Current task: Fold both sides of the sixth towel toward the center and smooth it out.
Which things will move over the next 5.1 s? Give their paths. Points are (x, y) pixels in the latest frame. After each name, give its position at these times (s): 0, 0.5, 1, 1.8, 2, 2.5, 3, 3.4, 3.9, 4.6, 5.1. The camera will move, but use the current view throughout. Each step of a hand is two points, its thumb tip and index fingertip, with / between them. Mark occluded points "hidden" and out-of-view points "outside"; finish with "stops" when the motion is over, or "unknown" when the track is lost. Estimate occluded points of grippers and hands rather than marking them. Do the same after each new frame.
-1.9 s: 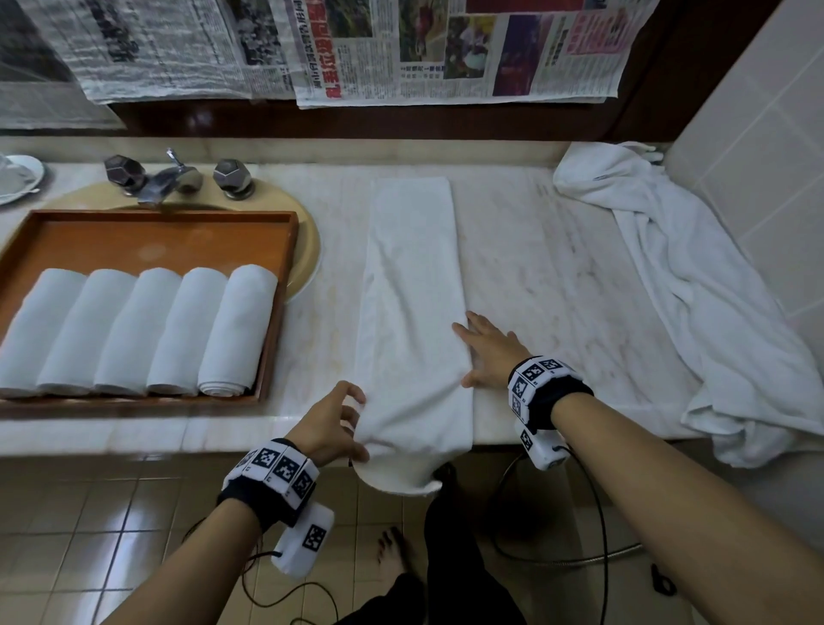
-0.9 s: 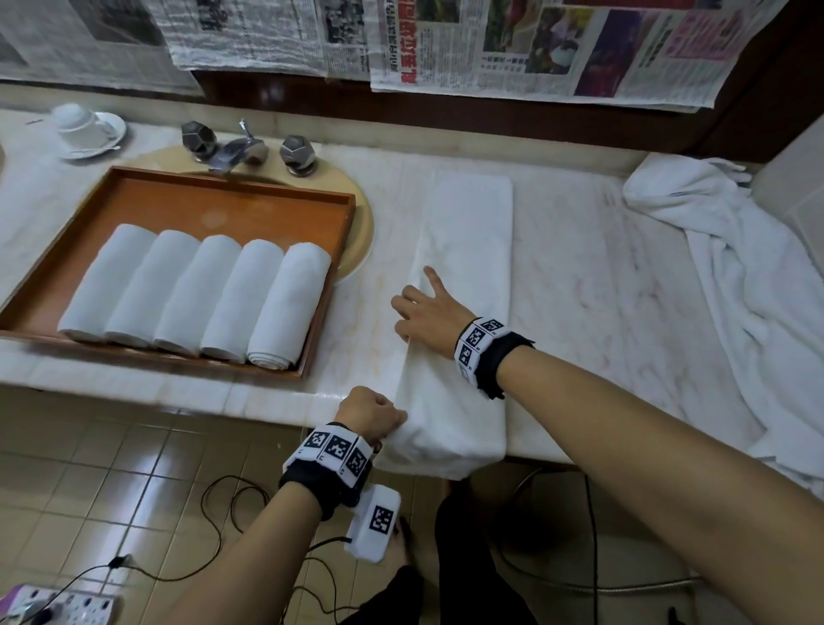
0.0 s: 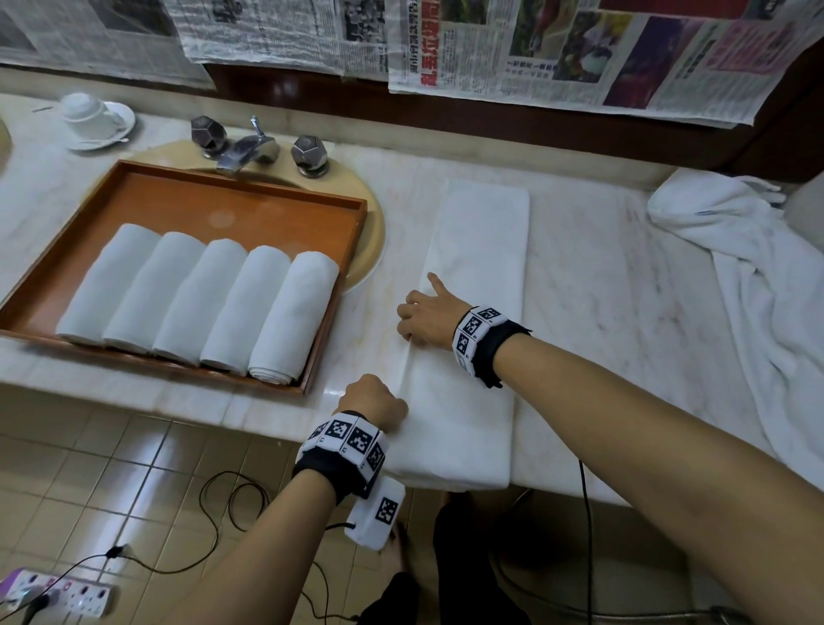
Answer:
white hand towel: (469, 322) (469, 322) (469, 319) (471, 321) (471, 316) (480, 300) (484, 286) (483, 300) (483, 314) (481, 316) (480, 296)
left hand: (398, 407)/(395, 412) (414, 356)/(407, 368) (474, 322)/(459, 291) (460, 234)/(435, 219) (482, 241)/(470, 219) (465, 253)/(478, 228) (467, 213)/(486, 187) (444, 283)/(437, 255) (459, 344)/(455, 311) (425, 369)/(423, 335) (433, 318)/(431, 288)
right hand: (419, 323)/(416, 330) (423, 295)/(418, 302) (485, 307)/(501, 277) (504, 294)/(516, 257) (500, 293)/(519, 253) (507, 263)/(526, 238) (522, 225)/(528, 200) (530, 297)/(545, 268) (497, 366)/(515, 329) (507, 393)/(529, 358) (512, 336)/(530, 305)

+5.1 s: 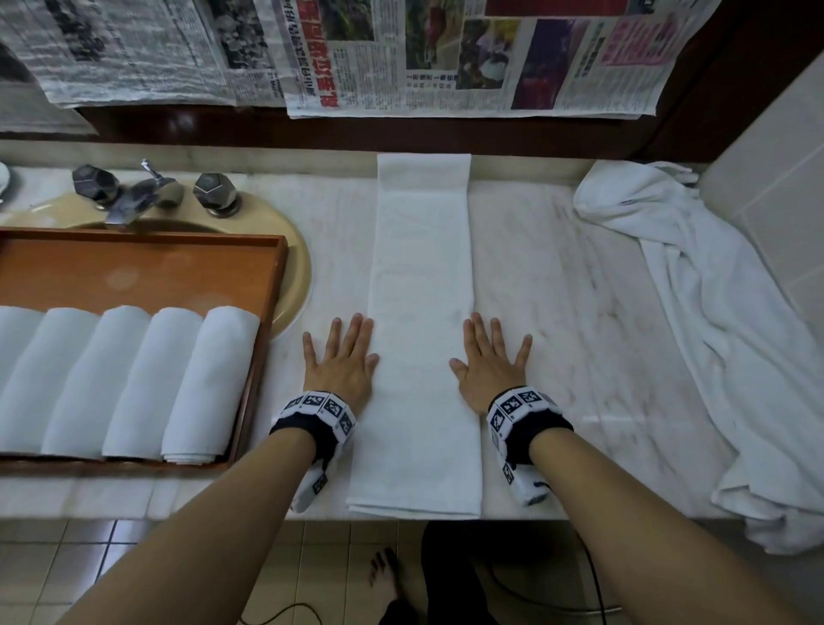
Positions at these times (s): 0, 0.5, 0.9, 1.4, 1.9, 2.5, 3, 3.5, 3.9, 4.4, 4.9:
left hand: (371, 354)/(365, 321) (378, 402)/(370, 363) (407, 444)/(399, 400) (386, 436)/(362, 394) (399, 367)/(372, 341) (410, 312)/(395, 284) (357, 374)/(340, 341) (361, 445)/(362, 412) (385, 513)/(382, 495) (368, 491)/(372, 484) (371, 478)/(372, 479)
right hand: (455, 359)/(470, 323) (457, 409)/(469, 366) (421, 448)/(431, 400) (454, 435)/(476, 393) (449, 382)/(467, 345) (456, 340)/(462, 303) (485, 381)/(505, 345) (456, 445)/(452, 401) (432, 516)/(437, 492) (473, 495)/(467, 490) (478, 481)/(473, 488)

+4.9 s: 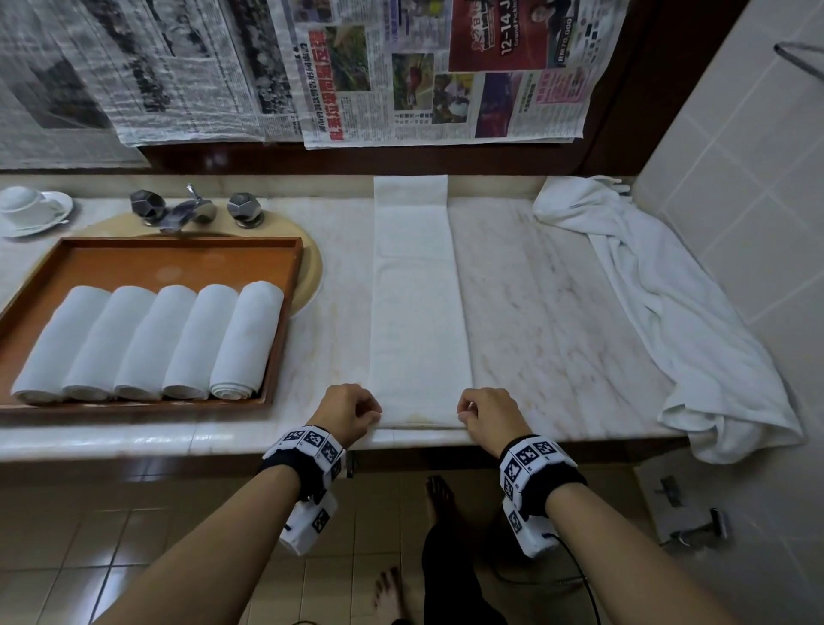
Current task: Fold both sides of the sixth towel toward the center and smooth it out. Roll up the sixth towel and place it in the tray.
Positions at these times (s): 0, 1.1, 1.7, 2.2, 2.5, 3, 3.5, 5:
left hand: (377, 412)/(378, 413) (391, 404)/(391, 399) (388, 404)/(394, 402) (394, 399)/(394, 393) (389, 391)/(397, 388) (399, 399)/(396, 396) (397, 390)/(405, 380) (406, 379)/(408, 383)
right hand: (466, 412)/(462, 417) (461, 406)/(456, 400) (457, 429)/(458, 426) (455, 405)/(452, 400) (458, 397)/(459, 393) (448, 424)/(448, 410) (455, 396)/(444, 386) (442, 410)/(437, 402)

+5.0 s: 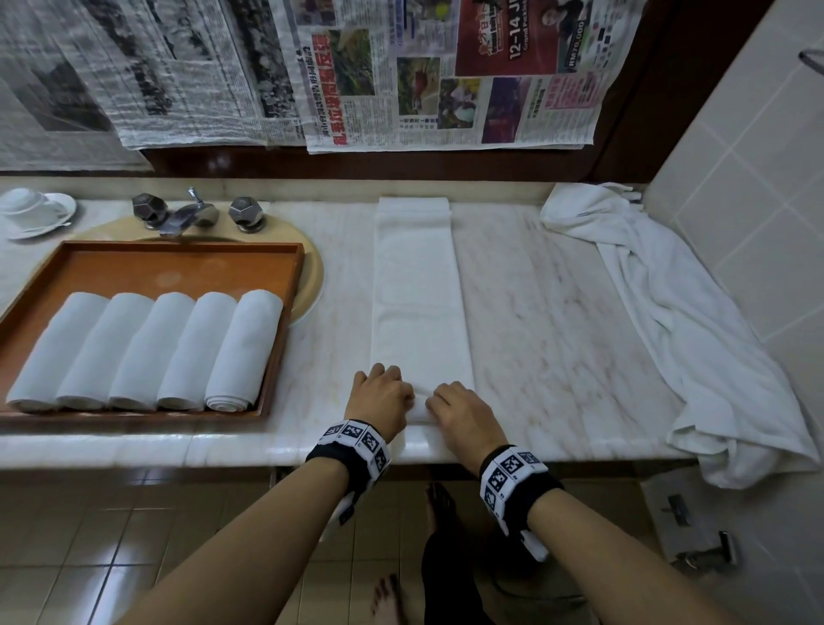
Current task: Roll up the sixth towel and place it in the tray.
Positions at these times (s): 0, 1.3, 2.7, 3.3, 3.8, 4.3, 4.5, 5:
white hand towel: (420, 316) (420, 318) (418, 317) (414, 324) (412, 332) (412, 341) (414, 343) (417, 346)
left hand: (405, 393)/(407, 397) (400, 421)/(416, 410) (401, 390)/(419, 373) (399, 397)/(413, 376) (399, 397)/(415, 378) (398, 424)/(414, 388) (402, 411)/(415, 382) (403, 403)/(419, 386)
right hand: (442, 425)/(437, 418) (428, 444)/(430, 406) (447, 410)/(430, 382) (441, 400)/(431, 381) (445, 422)/(427, 390) (444, 408)/(430, 391) (442, 398)/(429, 392) (445, 427)/(433, 384)

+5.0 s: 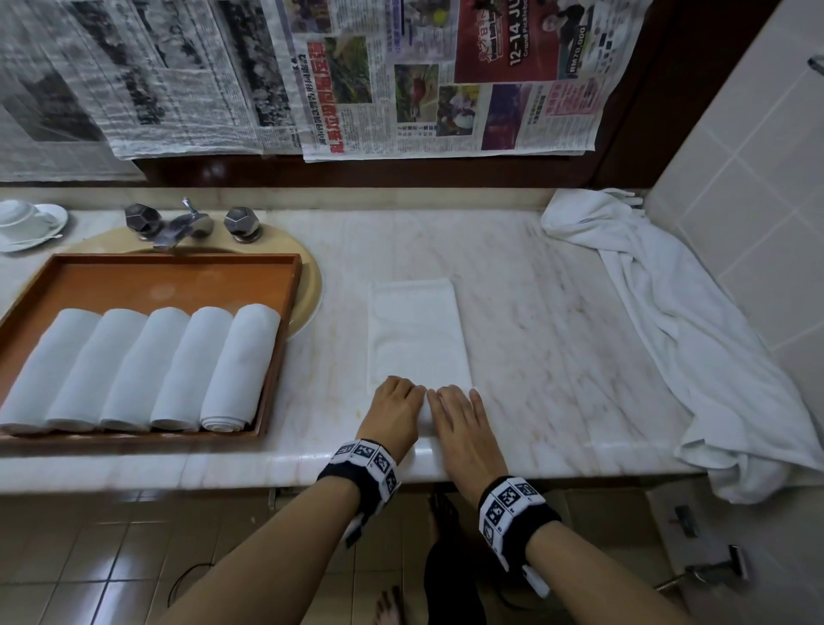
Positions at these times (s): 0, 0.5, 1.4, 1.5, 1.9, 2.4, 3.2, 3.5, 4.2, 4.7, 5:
white hand towel: (418, 360) (421, 368) (421, 370) (420, 366) (421, 358) (419, 335) (422, 311) (356, 272) (215, 283) (223, 289) (219, 292)
left hand: (405, 419)/(421, 401) (401, 434)/(415, 399) (400, 402)/(412, 380) (398, 402)/(412, 378) (402, 367)/(411, 358) (411, 376)/(409, 329) (419, 343)/(408, 311) (355, 310)/(354, 274) (233, 313)/(228, 295) (254, 295)/(252, 287) (255, 290)/(249, 289)
right hand: (448, 443)/(435, 399) (441, 429)/(437, 396) (443, 387)/(429, 380) (439, 375)/(427, 368) (454, 407)/(437, 366) (430, 363)/(423, 327) (420, 340)/(422, 308) (357, 308)/(370, 276) (259, 322)/(276, 324) (260, 325)/(270, 326) (260, 324)/(271, 328)

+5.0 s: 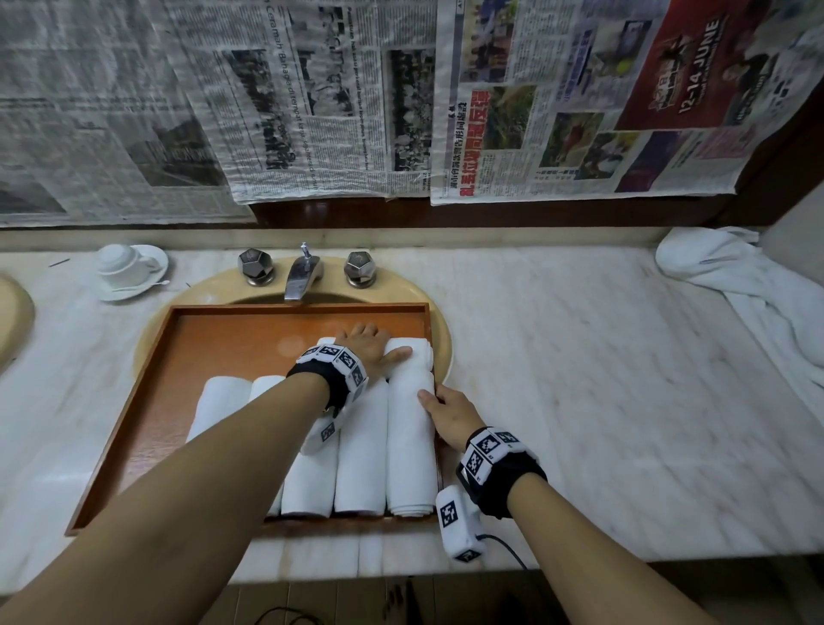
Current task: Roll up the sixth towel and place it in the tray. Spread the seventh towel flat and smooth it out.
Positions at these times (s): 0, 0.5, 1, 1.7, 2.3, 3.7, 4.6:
white hand towel: (779, 307) (779, 307) (779, 307) outside outside outside (628, 422)
left hand: (405, 349)/(384, 343) (472, 315)/(455, 343) outside outside outside unknown
right hand: (420, 389)/(418, 389) (494, 337)/(494, 334) outside outside outside unknown

